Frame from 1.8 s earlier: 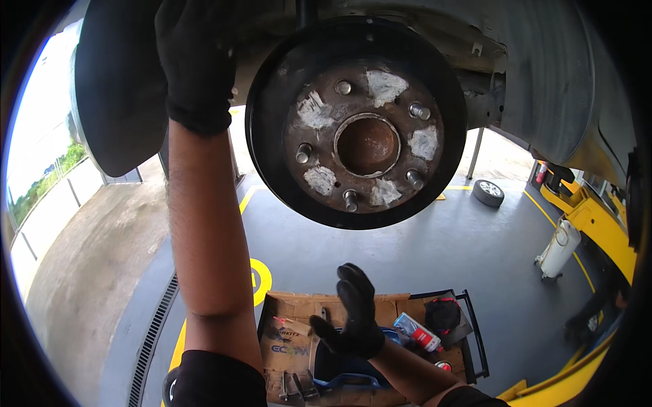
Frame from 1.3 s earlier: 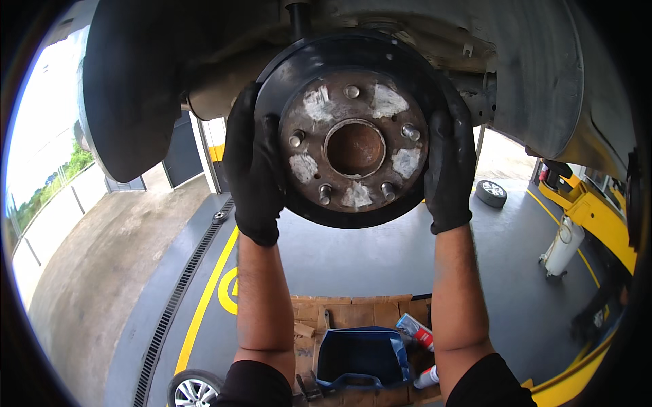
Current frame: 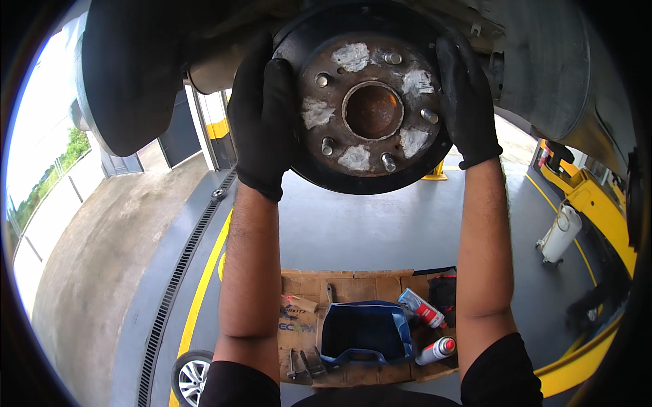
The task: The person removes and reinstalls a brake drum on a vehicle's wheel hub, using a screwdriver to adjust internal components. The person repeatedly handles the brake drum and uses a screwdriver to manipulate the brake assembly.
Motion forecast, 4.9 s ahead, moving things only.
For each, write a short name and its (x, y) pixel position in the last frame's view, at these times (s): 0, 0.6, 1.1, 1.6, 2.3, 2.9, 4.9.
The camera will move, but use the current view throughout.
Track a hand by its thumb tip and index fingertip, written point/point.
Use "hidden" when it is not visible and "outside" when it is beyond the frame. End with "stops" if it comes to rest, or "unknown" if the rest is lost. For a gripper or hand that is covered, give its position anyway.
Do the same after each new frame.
left hand: (277, 63)/(272, 41) (267, 59)/(282, 74) (350, 5)/(348, 3) outside (271, 80)/(270, 59) (273, 33)/(273, 61) (264, 99)/(260, 58)
right hand: (441, 51)/(444, 29) (440, 42)/(430, 38) (469, 107)/(474, 84) (442, 141)/(468, 117) (476, 56)/(484, 23) (461, 67)/(456, 55) (450, 83)/(456, 50)

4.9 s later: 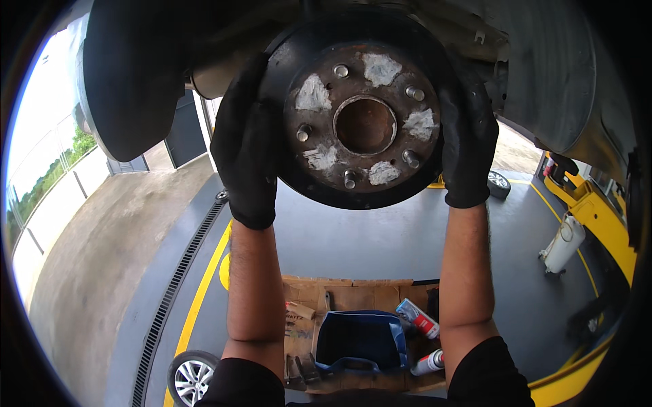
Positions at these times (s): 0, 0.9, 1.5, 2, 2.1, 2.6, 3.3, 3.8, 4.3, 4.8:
left hand: (256, 107)/(253, 65) (282, 44)/(296, 16) (273, 108)/(261, 71) (279, 78)/(269, 42) (273, 81)/(260, 46) (257, 89)/(271, 103) (269, 90)/(261, 91) (274, 83)/(267, 111) (301, 49)/(287, 28) (142, 98)/(148, 56)
right hand: (447, 90)/(453, 56) (439, 115)/(453, 87) (432, 77)/(433, 39) (437, 86)/(445, 54) (434, 64)/(436, 32) (417, 41)/(436, 43) (378, 3)/(424, 12) (401, 16)/(427, 25) (454, 91)/(449, 102) (502, 148)/(509, 115)

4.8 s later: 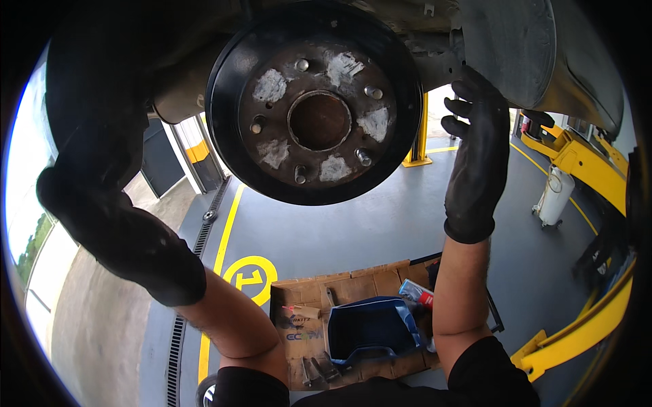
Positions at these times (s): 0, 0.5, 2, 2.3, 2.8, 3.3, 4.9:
black brake drum with rusty face: (318, 111) (315, 114) (319, 113) (319, 110) (323, 108) (318, 109) (304, 113)
left hand: (103, 153)/(101, 109) (204, 116)/(197, 79) (218, 79)/(217, 92) (228, 101)/(214, 73) (222, 107)/(231, 135) (209, 116)/(221, 136) (237, 46)/(242, 28)
right hand: (463, 119)/(465, 83) (463, 72)/(446, 36) (395, 54)/(392, 78) (390, 65)/(394, 56) (352, 34)/(340, 3) (352, 11)/outside (381, 87)/(398, 83)

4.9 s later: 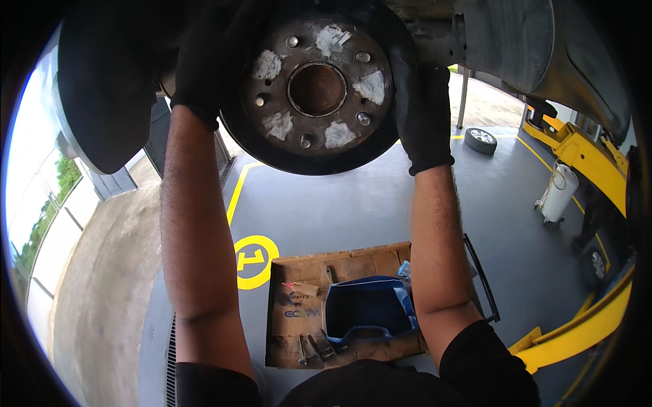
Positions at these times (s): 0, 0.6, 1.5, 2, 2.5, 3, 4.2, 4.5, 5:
black brake drum with rusty face: (316, 84) (326, 85) (324, 85) (313, 79) (322, 86) (318, 83) (318, 80) (342, 81) (325, 81)
left hand: (256, 21)/(261, 6) (235, 109)/(249, 127) (267, 8)/(261, 3) (91, 255)/(58, 173) (237, 82)/(220, 53) (190, 79)/(178, 50) (238, 97)/(222, 75) outside (264, 114)/(243, 91)
right hand: (388, 63)/(406, 63) (353, 8)/outside (417, 107)/(430, 79) (560, 134)/(577, 64) (398, 35)/(396, 6) unknown

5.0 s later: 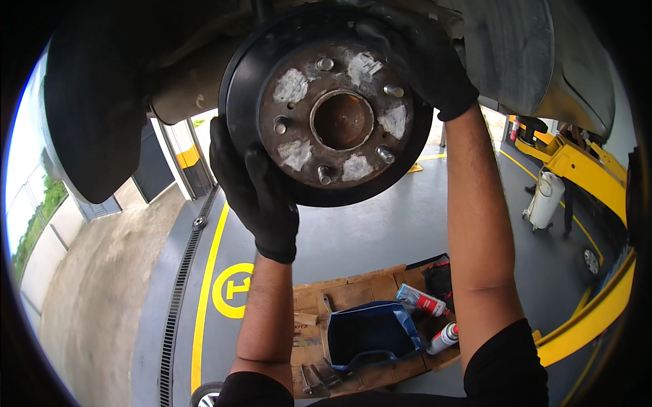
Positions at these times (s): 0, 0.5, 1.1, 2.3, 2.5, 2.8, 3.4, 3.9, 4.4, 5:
black brake drum with rusty face: (334, 112) (334, 115) (326, 112) (319, 116) (330, 112) (325, 113) (323, 113) (328, 115) (323, 114) (332, 117)
left hand: (262, 149)/(236, 122) (235, 93)/(235, 62) (155, 233)/(124, 154) (206, 98)/(214, 79) (210, 84)/(219, 87) (219, 97)/(216, 87) (223, 103)/(210, 87) (225, 101)/(210, 71) (224, 119)/(249, 147) (202, 102)/(190, 74)
right hand: (368, 27)/(349, 1) (400, 115)/(418, 79) (414, 78)/(412, 35) (415, 66)/(412, 46) (413, 70)/(413, 54) (406, 67)/(410, 55) (385, 35)/(389, 62) (388, 22)/(382, 19) (352, 15)/(396, 17) (413, 91)/(387, 56)

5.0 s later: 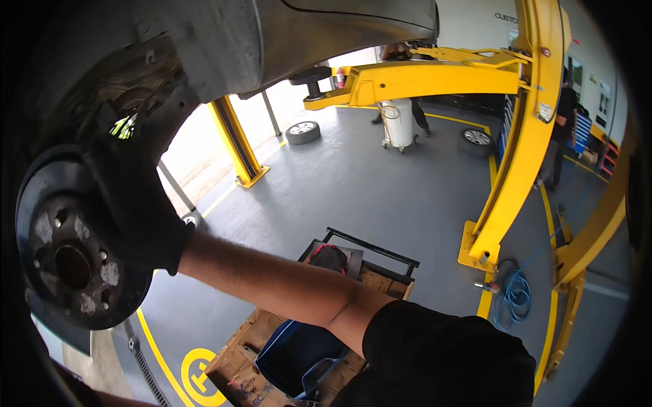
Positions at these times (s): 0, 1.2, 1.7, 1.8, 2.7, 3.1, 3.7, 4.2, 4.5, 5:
black brake drum with rusty face: (81, 249) (111, 215) (112, 213) (112, 211) (117, 212) (123, 228) (234, 380) outside (260, 396) (255, 398)
left hand: (48, 259)/(35, 240) (43, 231)/(34, 201) (43, 230)/(30, 197) (42, 230)/(34, 195) (41, 208)/(36, 179) (28, 242)/(31, 235) outside outside (227, 396)/(237, 402) (210, 397)/(217, 400)
right hand: (58, 250)/(69, 190) (134, 189)/(130, 139) (151, 213)/(151, 157) (157, 221)/(158, 164) (172, 209)/(176, 162) (168, 194)/(168, 170) (230, 373)/(227, 341) (254, 385)/(269, 373) (257, 406)/(254, 387) (401, 297)/(402, 286)

